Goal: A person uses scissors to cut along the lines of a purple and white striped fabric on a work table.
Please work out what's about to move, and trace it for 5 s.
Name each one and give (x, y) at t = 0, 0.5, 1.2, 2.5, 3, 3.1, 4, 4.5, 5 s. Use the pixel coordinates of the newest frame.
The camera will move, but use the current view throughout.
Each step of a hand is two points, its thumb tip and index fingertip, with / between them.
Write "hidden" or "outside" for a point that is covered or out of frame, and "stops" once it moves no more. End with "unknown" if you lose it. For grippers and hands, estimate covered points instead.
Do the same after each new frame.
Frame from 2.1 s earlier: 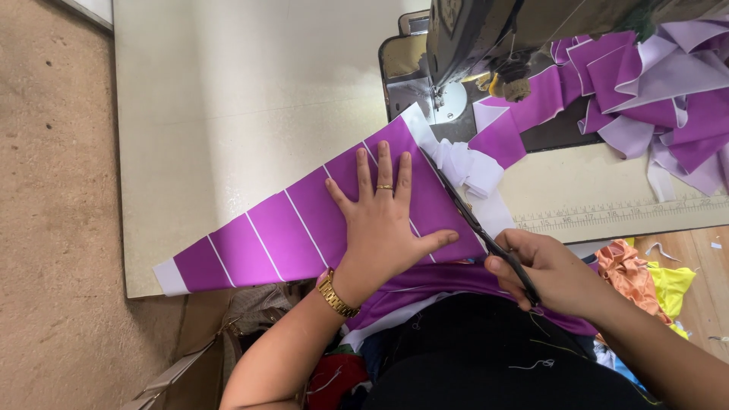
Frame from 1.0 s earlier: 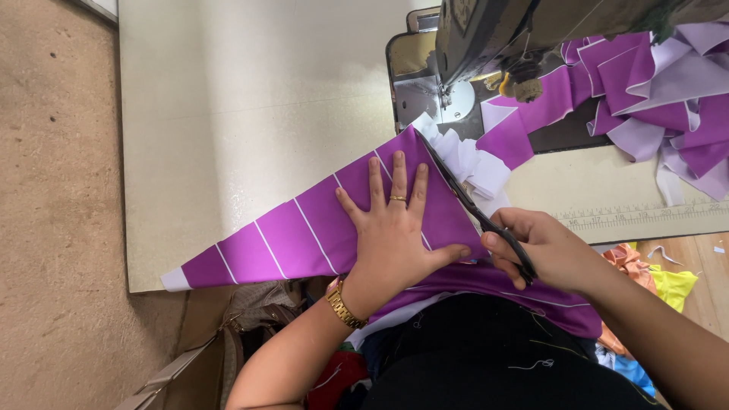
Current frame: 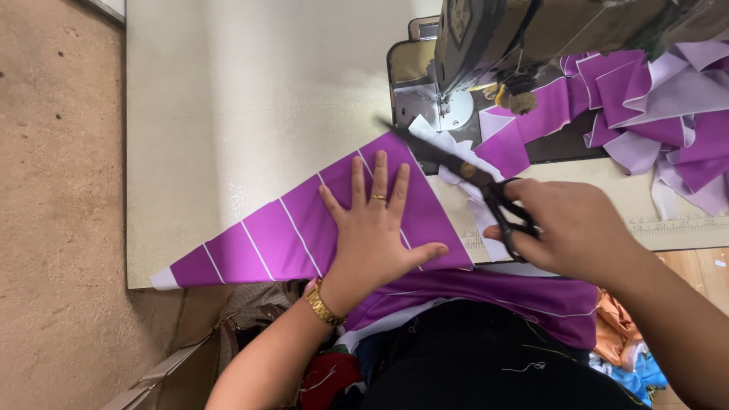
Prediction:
black tailor scissors: (469, 172) (572, 211) (532, 235) (529, 263) (512, 256) (508, 255) (499, 249) (499, 250) (494, 245)
purple fabric with white stripes: (336, 228) (305, 166) (294, 148) (305, 171) (305, 172) (305, 172) (309, 170) stops
white fabric edge strip: (465, 180) (516, 210) hidden hidden hidden hidden hidden hidden hidden
left hand: (447, 249)/(406, 162) (393, 91)/(365, 12) (421, 238)/(387, 153) (438, 231)/(387, 146) (439, 237)/(389, 149) (438, 237)/(389, 148) (448, 251)/(404, 160) (454, 259)/(407, 165) (460, 265)/(413, 169)
right hand: (490, 236)/(510, 197) (594, 284)/(613, 244) (565, 302)/(549, 279) (577, 301)/(565, 316) (551, 300)/(544, 306) (547, 301)/(542, 305) (533, 294)/(536, 301) (528, 293)/(542, 304) (517, 289)/(534, 302)

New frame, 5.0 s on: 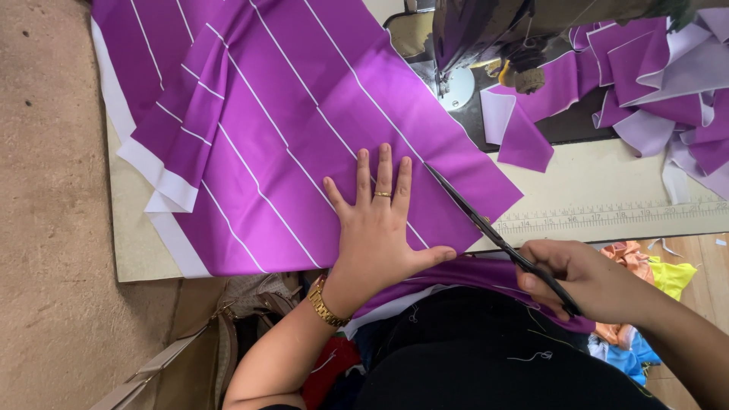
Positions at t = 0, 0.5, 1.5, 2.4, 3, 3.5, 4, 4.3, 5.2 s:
black tailor scissors: (492, 233) (483, 225) (474, 217) (454, 191) (441, 174) (438, 175) (425, 157) (435, 166) (485, 251)
purple fabric with white stripes: (302, 157) (303, 156) (299, 155) (295, 155) (296, 152) (294, 155) (292, 152) (289, 154) (283, 159)
long purple fabric strip: hidden (456, 160) (456, 160) (456, 160) (456, 160) (456, 160) (456, 160) (443, 145) (476, 186)
left hand: (456, 254)/(407, 155) (463, 263)/(416, 164) (472, 278)/(427, 178) (472, 281)/(428, 179) (471, 283)/(431, 181) (472, 285)/(430, 183) (472, 289)/(429, 185) (476, 302)/(436, 200) (423, 224)/(363, 139)
right hand: (515, 279)/(532, 292) (502, 268)/(522, 280) (490, 255)/(513, 269) (465, 222)/(488, 237) (455, 199)/(476, 216) (444, 202)/(473, 218) (430, 181)/(453, 198) (446, 196)/(467, 214) (512, 297)/(509, 304)

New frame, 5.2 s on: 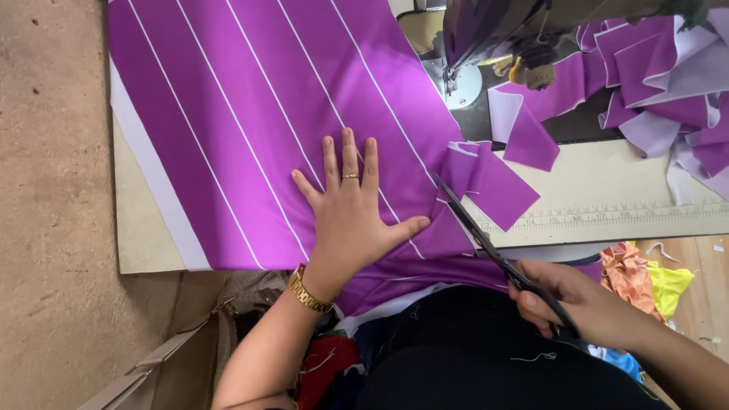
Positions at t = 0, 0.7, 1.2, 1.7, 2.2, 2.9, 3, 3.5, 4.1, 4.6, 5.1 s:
black tailor scissors: (490, 249) (491, 265) (489, 265) (480, 255) (473, 243) (459, 226) (458, 223) (454, 215) (455, 216) (447, 203) (440, 191)
purple fabric with white stripes: (290, 154) (290, 158) (290, 158) (289, 153) (287, 150) (287, 145) (286, 144) (285, 144) (283, 144) (281, 139) (277, 133)
left hand: (428, 221)/(370, 135) (435, 218)/(369, 129) (435, 219)/(370, 130) (446, 235)/(383, 142) (451, 243)/(388, 148) (454, 243)/(387, 146) (454, 243)/(386, 146) (454, 243)/(388, 147) (454, 243)/(387, 146) (452, 239)/(386, 146) (453, 236)/(383, 144)
right hand: (517, 295)/(513, 303) (516, 320)/(526, 325) (510, 321)/(530, 331) (496, 301)/(510, 312) (488, 284)/(493, 293) (466, 254)/(486, 270) (464, 252)/(481, 269) (467, 245)/(478, 267) (459, 247)/(479, 264) (452, 232)/(468, 249) (442, 225)/(459, 241)

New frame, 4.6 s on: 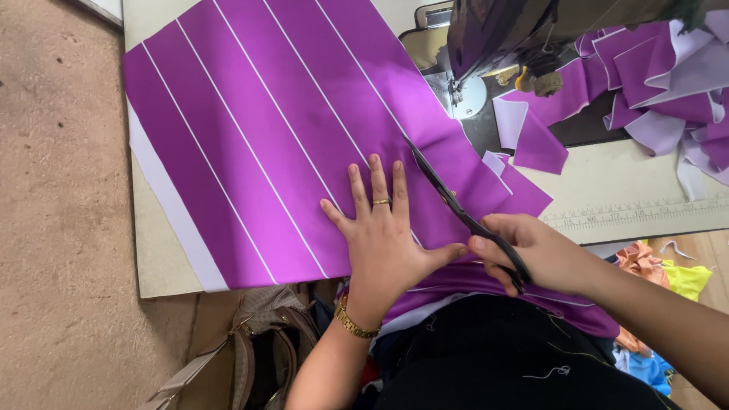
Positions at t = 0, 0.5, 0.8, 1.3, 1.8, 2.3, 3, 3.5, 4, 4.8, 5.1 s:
black tailor scissors: (461, 213) (453, 202) (449, 193) (431, 170) (426, 161) (422, 156) (404, 137) (389, 117) (383, 105) (505, 250) (496, 251)
purple fabric with white stripes: (296, 159) (292, 154) (291, 153) (291, 157) (293, 156) (292, 155) (289, 155) (284, 155) (285, 155) (331, 201) (335, 207)
long purple fabric strip: (496, 188) (496, 188) (496, 188) (496, 188) (496, 188) (496, 188) (496, 188) (496, 188) (496, 188) (514, 208) (506, 220)
left hand: (469, 248)/(398, 160) (469, 245)/(395, 159) (469, 252)/(393, 162) (469, 254)/(392, 163) (465, 253)/(396, 164) (465, 251)/(397, 163) (467, 250)/(400, 164) (465, 247)/(401, 165) (471, 257)/(411, 176) (422, 230)/(366, 150) (428, 246)/(370, 169)
right hand: (469, 241)/(486, 257) (458, 235)/(476, 250) (450, 217)/(476, 235) (430, 190)/(457, 213) (420, 178)/(454, 198) (416, 176)/(450, 193) (395, 158)/(428, 173) (378, 137)/(413, 154) (376, 116)/(404, 152) (526, 298)/(549, 307) (510, 292)/(538, 300)

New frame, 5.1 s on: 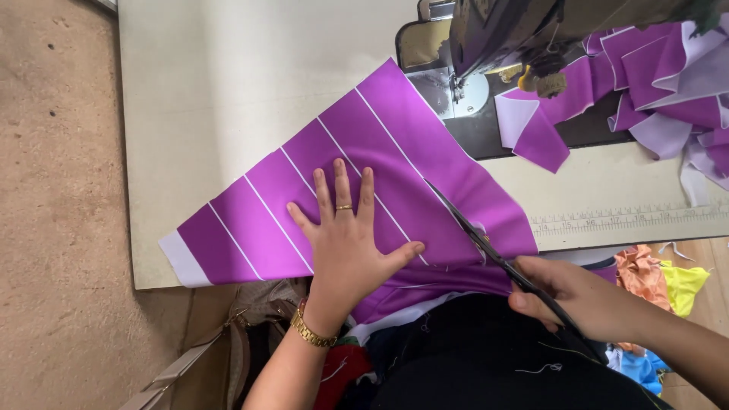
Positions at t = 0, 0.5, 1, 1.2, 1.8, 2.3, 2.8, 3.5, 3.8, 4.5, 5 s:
black tailor scissors: (492, 253) (487, 242) (525, 222) (509, 221) (476, 201) (526, 182) (531, 171) (475, 198) (453, 185) (427, 170) (410, 155)
purple fabric with white stripes: (330, 205) (331, 205) (308, 162) (312, 144) (311, 147) (312, 148) (291, 158) (296, 178) stops
long purple fabric strip: (503, 222) (498, 225) (451, 175) (428, 145) (486, 139) (507, 134) (505, 127) stops
left hand: (423, 245)/(366, 167) (439, 241)/(375, 161) (364, 99)/(309, 34) (303, 7)/outside (315, 35)/outside (344, 60)/(284, 8) (383, 118)/(334, 50) (391, 147)/(322, 78) stops
right hand: (504, 295)/(532, 304) (498, 285)/(527, 292) (541, 285)/(573, 282) (518, 276)/(551, 258) (510, 226)/(500, 186) (569, 212)/(562, 164) (573, 210)/(571, 171) (505, 231)/(494, 249) (480, 217)/(475, 234) (438, 202)/(467, 216) (419, 177)/(438, 195)

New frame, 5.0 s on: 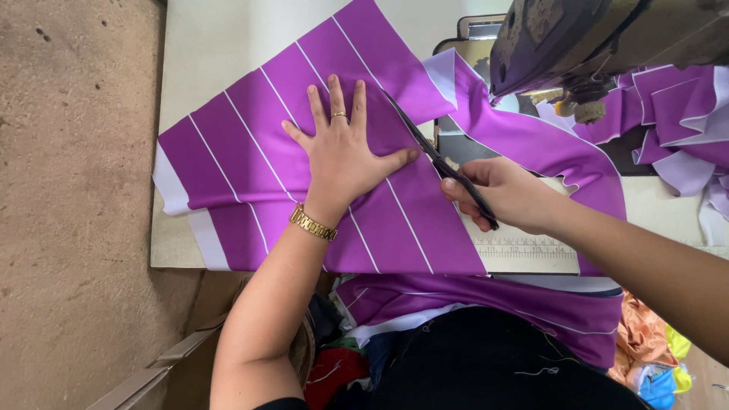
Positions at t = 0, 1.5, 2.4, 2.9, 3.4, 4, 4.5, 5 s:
black tailor scissors: (437, 161) (407, 116) (390, 93) (383, 81) (373, 67) (485, 198) (549, 197) (669, 215)
purple fabric with white stripes: (321, 171) (322, 167) (322, 168) (321, 167) (321, 167) (315, 135) (336, 138) (343, 133)
long purple fabric strip: (533, 143) (533, 143) (533, 143) (533, 143) (533, 143) (511, 126) (524, 148) (567, 164)
left hand: (418, 152)/(358, 79) (413, 146)/(360, 81) (415, 154)/(360, 81) (417, 154)/(361, 79) (415, 154)/(363, 81) (380, 36)/outside outside (396, 207)/(344, 141)
right hand: (444, 183)/(461, 202) (395, 137)/(424, 162) (375, 111)/(410, 133) (361, 98)/(408, 123) (353, 87)/(397, 103) (524, 212)/(515, 170) (616, 209)/(590, 175) (718, 233)/(714, 243)

